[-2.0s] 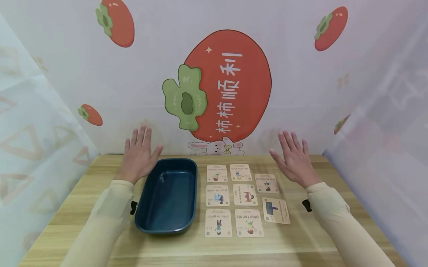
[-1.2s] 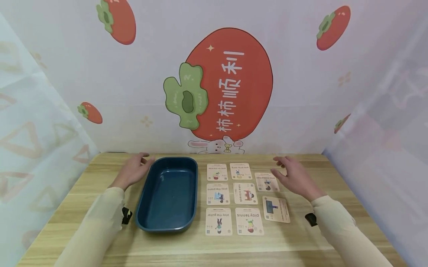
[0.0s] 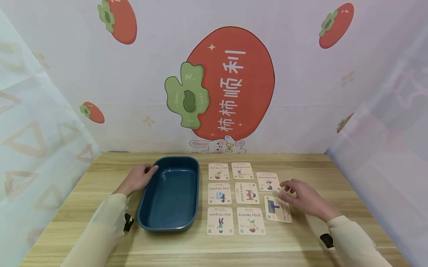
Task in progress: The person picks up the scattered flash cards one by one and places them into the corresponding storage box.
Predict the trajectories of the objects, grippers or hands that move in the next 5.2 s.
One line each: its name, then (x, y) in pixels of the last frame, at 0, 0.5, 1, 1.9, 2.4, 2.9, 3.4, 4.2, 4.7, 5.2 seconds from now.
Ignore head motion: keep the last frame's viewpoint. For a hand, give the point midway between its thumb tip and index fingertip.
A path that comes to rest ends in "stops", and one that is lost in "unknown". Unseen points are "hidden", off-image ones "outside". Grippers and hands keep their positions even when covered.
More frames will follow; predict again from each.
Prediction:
flash card with blackboard picture: (278, 209) (278, 209) (278, 209) (278, 209) (278, 209) (278, 209) (279, 209) (281, 208) (278, 196) (265, 182)
right hand: (280, 192) (282, 196) (282, 197) (282, 197) (282, 210) (282, 212) (283, 212) (287, 200) (288, 190) (275, 178)

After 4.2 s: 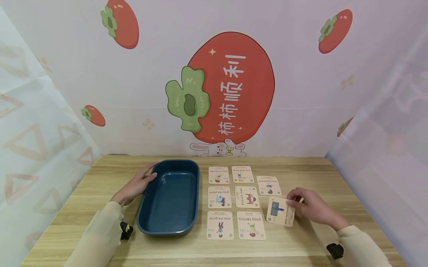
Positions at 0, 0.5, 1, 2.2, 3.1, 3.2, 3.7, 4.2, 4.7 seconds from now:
flash card with blackboard picture: (281, 211) (278, 200) (265, 185) (212, 176) (187, 181) (185, 182) (185, 186) (175, 193) (175, 193)
right hand: (288, 204) (288, 194) (276, 182) (223, 172) (196, 176) (194, 177) (192, 181) (191, 182) (198, 181)

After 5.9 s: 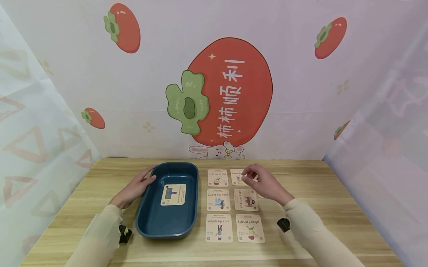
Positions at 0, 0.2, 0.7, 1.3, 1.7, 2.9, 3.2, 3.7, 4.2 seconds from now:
right hand: (243, 180) (251, 178) (270, 174) (278, 177) (274, 182) (272, 190) (273, 190) (276, 187) (280, 187)

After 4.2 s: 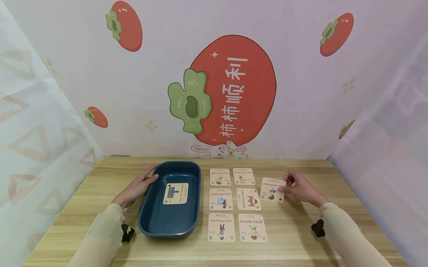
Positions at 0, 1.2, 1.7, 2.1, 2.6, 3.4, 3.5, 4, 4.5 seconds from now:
play basketball flash card: (273, 190) (269, 186) (257, 183) (245, 182) (226, 181) (195, 184) (192, 185) (185, 191) (177, 200)
right hand: (283, 187) (279, 186) (267, 184) (254, 182) (236, 181) (204, 182) (201, 183) (192, 188) (192, 193)

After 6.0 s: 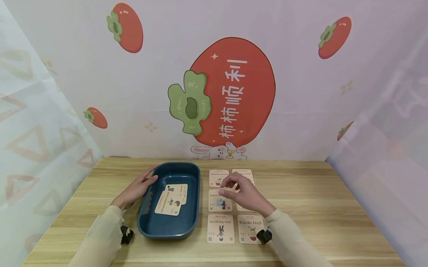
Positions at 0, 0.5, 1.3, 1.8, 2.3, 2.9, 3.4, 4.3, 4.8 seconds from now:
right hand: (220, 192) (241, 194) (259, 215) (260, 229) (260, 233) (260, 233) (261, 234) (263, 231) (264, 226)

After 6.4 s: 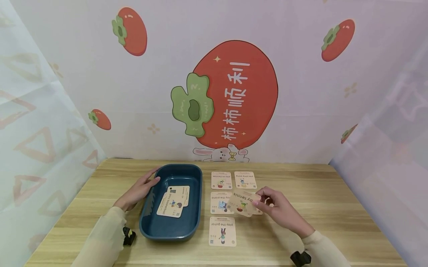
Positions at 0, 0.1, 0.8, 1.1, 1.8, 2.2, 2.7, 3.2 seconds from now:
play tennis flash card: (243, 202) (241, 201) (226, 193) (218, 190) (199, 191) (192, 195) (188, 199) (187, 201)
right hand: (253, 204) (251, 203) (237, 195) (228, 192) (209, 192) (202, 195) (198, 199) (196, 202)

